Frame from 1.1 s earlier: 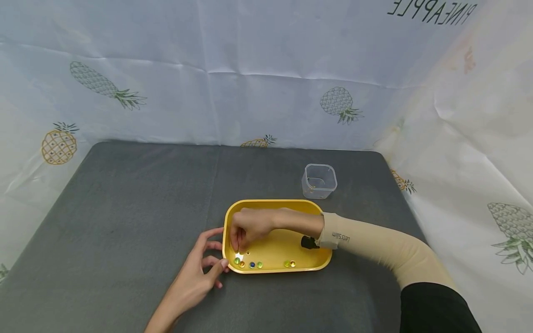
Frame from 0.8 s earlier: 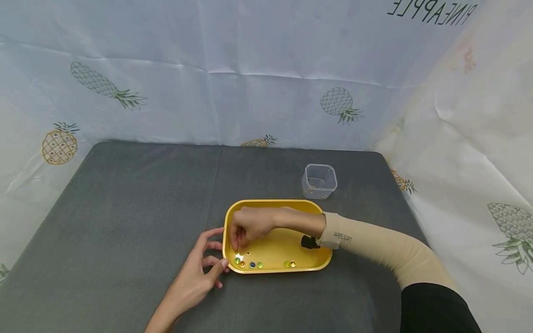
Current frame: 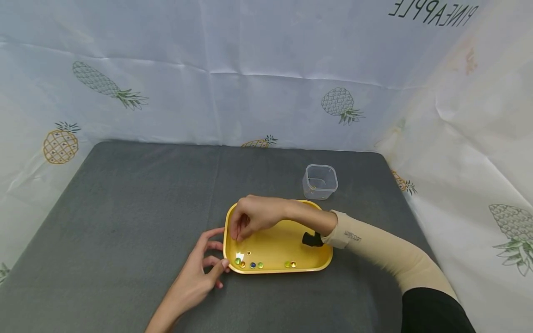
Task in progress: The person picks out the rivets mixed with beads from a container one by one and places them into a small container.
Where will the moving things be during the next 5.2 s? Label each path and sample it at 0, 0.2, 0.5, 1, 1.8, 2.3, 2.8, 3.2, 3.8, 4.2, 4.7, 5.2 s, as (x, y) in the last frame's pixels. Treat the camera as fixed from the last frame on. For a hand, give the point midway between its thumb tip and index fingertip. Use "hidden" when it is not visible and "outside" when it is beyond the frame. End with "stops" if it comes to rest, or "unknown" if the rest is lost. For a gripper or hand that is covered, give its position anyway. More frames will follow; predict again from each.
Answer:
small metal rivet: (238, 241) (238, 236) (240, 229) (247, 214) (274, 191) (293, 181) (306, 174) (313, 172) (316, 173) (315, 174) stops
right hand: (235, 243) (236, 238) (239, 231) (248, 216) (277, 192) (298, 182) (312, 175) (317, 172) stops

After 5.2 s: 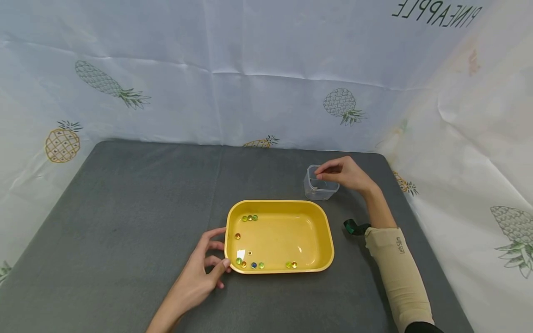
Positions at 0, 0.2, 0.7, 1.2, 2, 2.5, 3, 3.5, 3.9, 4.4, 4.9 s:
right hand: (320, 176) (320, 176) (319, 176) (319, 176) (317, 175) (305, 178) (291, 184) (271, 193) (256, 206) (243, 220) (238, 235)

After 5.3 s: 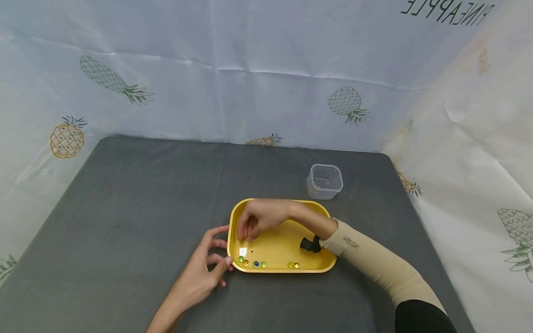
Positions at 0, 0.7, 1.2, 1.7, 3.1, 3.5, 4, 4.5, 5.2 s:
small metal rivet: (252, 251) (252, 251) (252, 251) (252, 251) (253, 239) (261, 225) (281, 197) (300, 184) (316, 178)
right hand: (243, 243) (247, 251) (249, 253) (249, 256) (252, 241) (261, 226) (284, 198) (306, 184) (320, 177)

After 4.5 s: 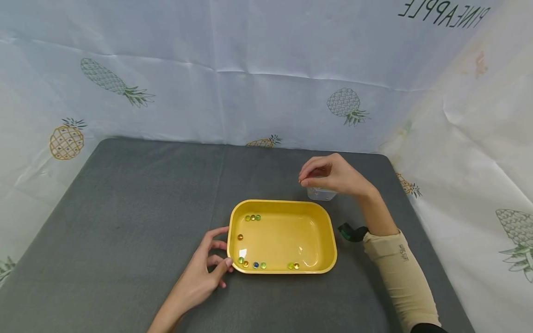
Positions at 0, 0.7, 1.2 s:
small metal rivet: (300, 184) (315, 178) hidden
right hand: (305, 184) (320, 178) unknown

